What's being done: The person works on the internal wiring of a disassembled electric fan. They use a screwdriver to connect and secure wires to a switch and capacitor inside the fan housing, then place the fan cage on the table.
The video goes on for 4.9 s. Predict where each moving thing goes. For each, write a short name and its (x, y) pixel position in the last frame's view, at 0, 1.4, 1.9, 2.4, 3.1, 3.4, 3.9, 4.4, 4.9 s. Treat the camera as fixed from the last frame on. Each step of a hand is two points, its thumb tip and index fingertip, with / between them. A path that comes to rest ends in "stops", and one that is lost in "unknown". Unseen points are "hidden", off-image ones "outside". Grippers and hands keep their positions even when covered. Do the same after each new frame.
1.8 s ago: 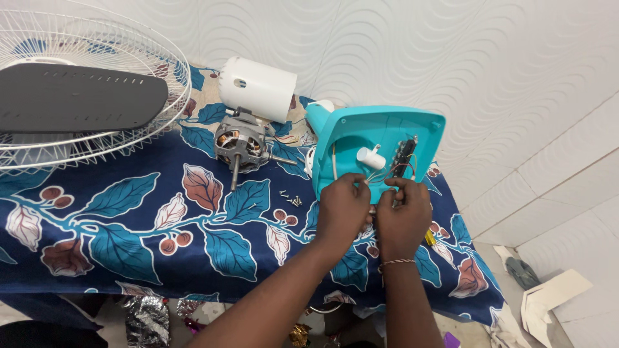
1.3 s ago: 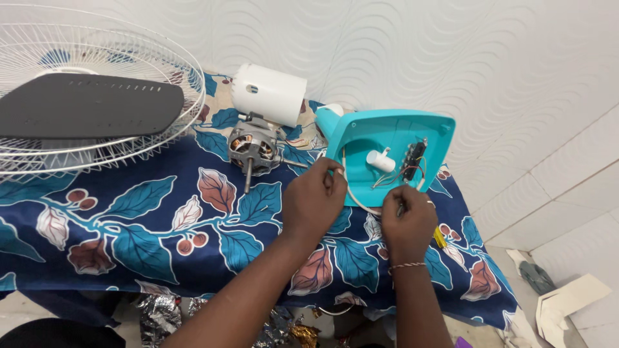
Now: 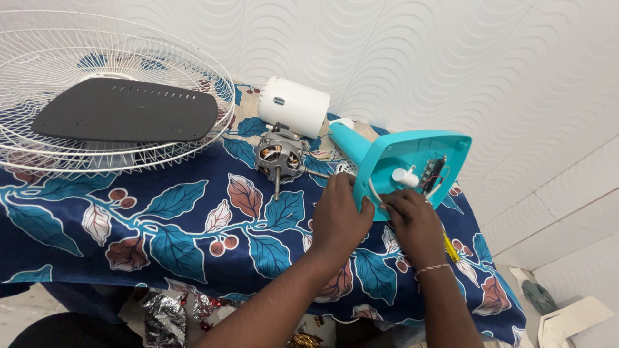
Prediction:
teal plastic fan base: (411, 172) (385, 167) stops
white power cord: (378, 200) (371, 221) (379, 226) stops
left hand: (368, 199)/(353, 185) (331, 181)/(317, 161) (372, 208)/(359, 193) (355, 200)/(357, 194) (378, 200)/(371, 196) (377, 203)/(371, 199) (378, 202)/(372, 197) (376, 202)/(374, 188) (381, 205)/(383, 198)
right hand: (384, 207)/(381, 199) (401, 205)/(400, 201) (396, 204)/(396, 201) (395, 206)/(394, 204) (381, 204)/(380, 192) (383, 201)/(383, 192) stops

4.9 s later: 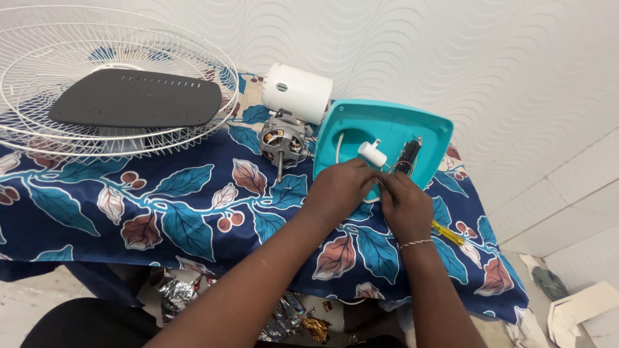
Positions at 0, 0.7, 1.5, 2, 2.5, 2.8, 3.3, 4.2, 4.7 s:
left hand: (375, 182)/(377, 176) (369, 177)/(361, 185) (367, 178)/(365, 175) (366, 175)/(364, 184) (363, 174)/(363, 174) (363, 180)/(361, 175) (372, 179)/(369, 179) (365, 182)/(366, 179) (368, 178)/(367, 172)

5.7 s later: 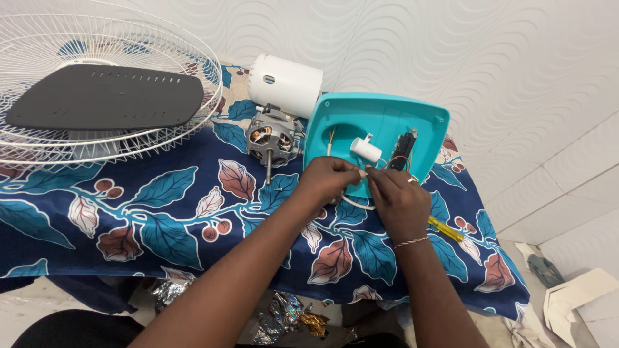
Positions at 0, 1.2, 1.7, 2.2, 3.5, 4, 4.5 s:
black plastic cover plate: (107, 98) (107, 98) (107, 98) (107, 98) (107, 98) (99, 99) (77, 79)
white power cord: (359, 206) (359, 206) (363, 207) (359, 207) (361, 214) (361, 230) (366, 221)
left hand: (364, 171)/(362, 175) (354, 180)/(347, 177) (333, 189)/(329, 188) (260, 167)/(255, 161) (137, 128)/(117, 98) (170, 144)/(152, 119) (129, 84)/(119, 79)
right hand: (368, 179)/(369, 170) (363, 186)/(364, 170) (408, 176)/(405, 170) (434, 175)/(438, 172) (297, 196)/(297, 192) (295, 205)/(295, 202) (310, 198)/(308, 194)

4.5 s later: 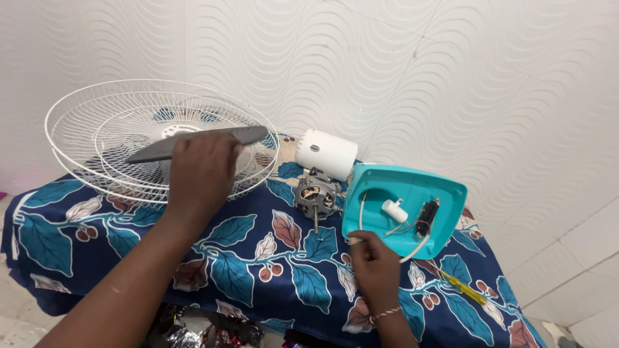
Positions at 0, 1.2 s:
black plastic cover plate: (198, 142) (264, 195)
white power cord: (402, 260) (382, 249)
left hand: (240, 149)/(234, 145) (218, 127)/(221, 134)
right hand: (352, 240)/(350, 236) (389, 256)/(392, 252)

